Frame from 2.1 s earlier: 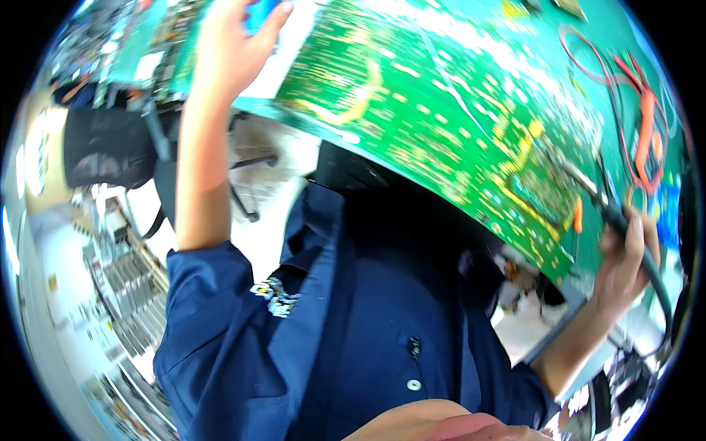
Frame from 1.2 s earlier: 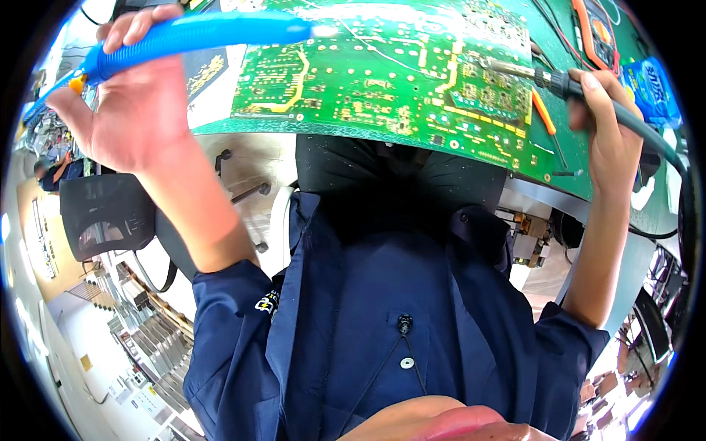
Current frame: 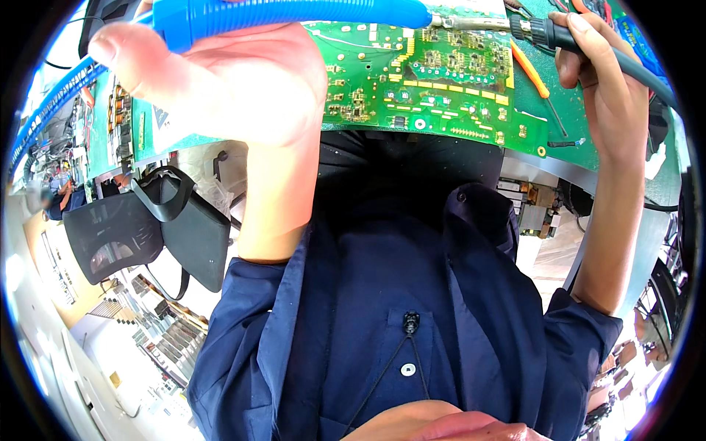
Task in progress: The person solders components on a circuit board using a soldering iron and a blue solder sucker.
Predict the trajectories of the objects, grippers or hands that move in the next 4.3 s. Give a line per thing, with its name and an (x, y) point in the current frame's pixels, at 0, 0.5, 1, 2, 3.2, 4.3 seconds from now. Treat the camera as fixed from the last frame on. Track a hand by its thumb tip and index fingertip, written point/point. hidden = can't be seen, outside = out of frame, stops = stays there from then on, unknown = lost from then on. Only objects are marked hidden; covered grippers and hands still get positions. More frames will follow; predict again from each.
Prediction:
soldering iron: (538, 31) (543, 35) (576, 40) (524, 79) (520, 83) (609, 14)
blue solder sucker: (243, 13) (203, 41) (170, 76) (197, 98) (192, 101) (142, 147)
left hand: (84, 82)/outside (71, 159)/(138, 20) (101, 159)/(130, 88) (113, 175)/(142, 108) (118, 173)/(144, 109) (103, 217)/(102, 161)
right hand: (579, 25)/(552, 14) (584, 37)/(559, 29) (626, 48)/(583, 19) (549, 120)/(547, 75) (544, 121)/(545, 75) unknown

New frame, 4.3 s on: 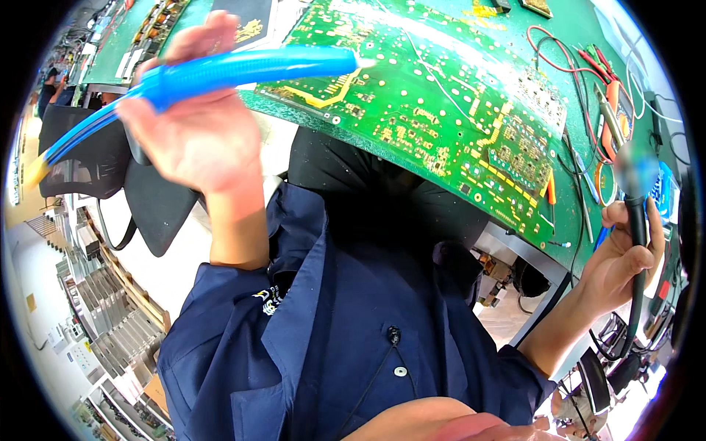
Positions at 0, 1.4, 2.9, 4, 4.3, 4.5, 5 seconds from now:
soldering iron: (630, 176) (493, 283) (617, 188) (618, 144) (601, 165) (592, 172) (595, 183)
blue solder sucker: (210, 75) (487, 241) (254, 23) (262, 16) stops
silver solder wire: (432, 75) (432, 75) (432, 75) (495, 104) (500, 102) (491, 104) (493, 106)
left hand: (114, 130)/(156, 60) (447, 218)/(439, 209) outside/(236, 2) (465, 84)/(479, 80) (476, 90)/(490, 88) (462, 88)/(474, 87) (468, 90)/(481, 89)
right hand: (649, 267)/(646, 194) (466, 373)/(511, 253) (602, 222)/(604, 197) (643, 179)/(623, 131) (629, 162)/(609, 144) (619, 163)/(599, 152) (619, 179)/(601, 166)

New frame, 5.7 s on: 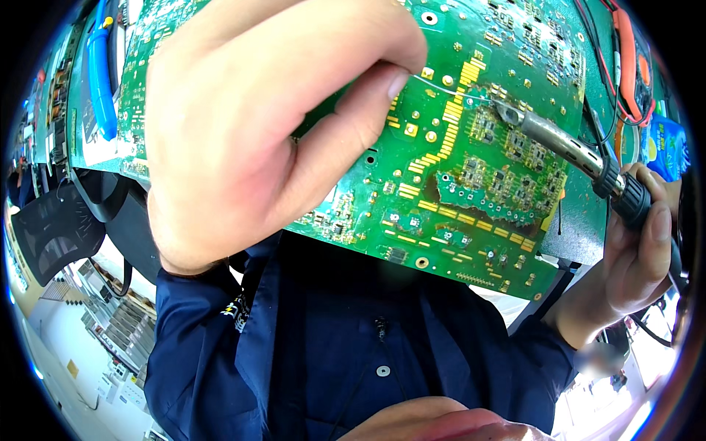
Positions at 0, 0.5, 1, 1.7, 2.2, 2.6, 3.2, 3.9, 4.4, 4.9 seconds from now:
soldering iron: (620, 187) (619, 188) (615, 194) (618, 181) (618, 179) (618, 178) (616, 170) (611, 167) (613, 128) (612, 99)
silver solder wire: (432, 85) (438, 87) (438, 88) (437, 91) (435, 92) (439, 90) (439, 91) (411, 59) (342, 86) (342, 86)
left hand: (380, 59)/(397, 49) (373, 69)/(393, 55) (364, 76)/(383, 63) (368, 83)/(382, 70) (365, 83)/(379, 70) (363, 85)/(378, 77) (366, 85)/(375, 77) (368, 46)/(372, 31) (317, 167)/(274, 109) (255, 162)/(220, 150)
right hand: (667, 201)/(638, 155) (662, 194)/(641, 156) (656, 204)/(632, 170) (658, 189)/(629, 160) (659, 190)/(630, 157) (658, 192)/(629, 159) (658, 187)/(636, 172) (651, 172)/(630, 180) (648, 133)/(630, 144) (646, 101)/(629, 100)

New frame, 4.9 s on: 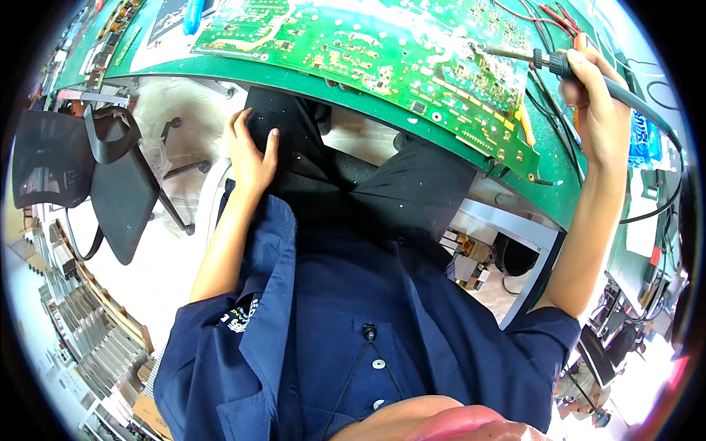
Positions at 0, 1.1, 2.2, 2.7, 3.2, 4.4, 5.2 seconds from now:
soldering iron: (550, 62) (563, 78) (551, 73) (546, 64) stops
blue solder sucker: (194, 13) (194, 13) outside outside (462, 9) (467, 30) (460, 35)
left hand: (274, 129)/(248, 108) (282, 114)/(268, 97) outside unknown
right hand: (571, 52)/(563, 61) (588, 64)/(578, 84) (571, 64)/(566, 82) (566, 56)/(565, 82) (566, 55)/(559, 70) (570, 51)/(572, 75) (573, 54)/(572, 74)

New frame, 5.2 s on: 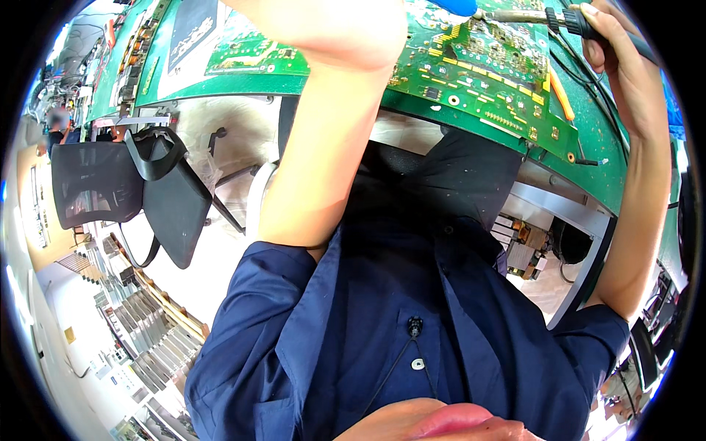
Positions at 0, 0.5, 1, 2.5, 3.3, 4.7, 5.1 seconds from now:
soldering iron: (566, 21) (571, 22) (578, 34) (605, 62) (602, 57) (623, 57) (623, 63)
blue solder sucker: (455, 6) (433, 0) (140, 96) (162, 155) (161, 151) (159, 149) (161, 117)
right hand: (589, 7)/(595, 31) (589, 12)/(572, 7) (602, 23)/(590, 32) unknown

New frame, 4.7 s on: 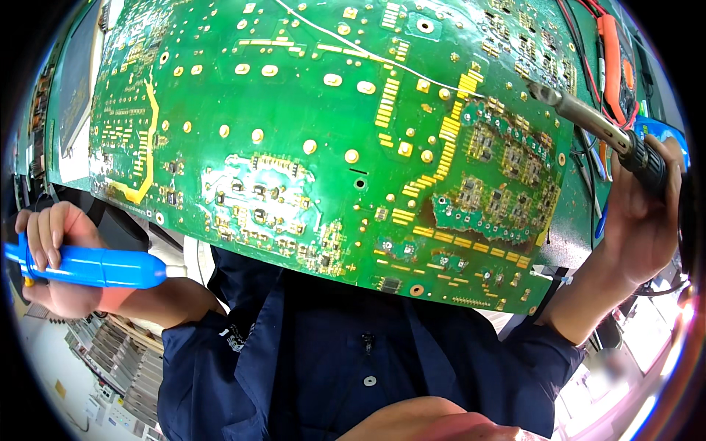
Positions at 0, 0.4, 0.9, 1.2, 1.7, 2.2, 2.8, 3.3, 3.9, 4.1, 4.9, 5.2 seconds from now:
soldering iron: (638, 154) (635, 166) (619, 189) (620, 186) (639, 183) (620, 182) (611, 266) (557, 272) (524, 276) (525, 272) (516, 281) (526, 257)
blue solder sucker: (83, 266) (70, 234) (70, 195) (73, 191) (74, 191) (73, 189) (73, 191) (72, 186) (77, 193) stops
large green circuit board: (320, 119) (320, 119) (320, 119) (320, 119) (320, 119) (320, 119) (320, 119) (323, 117) (321, 110) (322, 108) (316, 114) (331, 101)

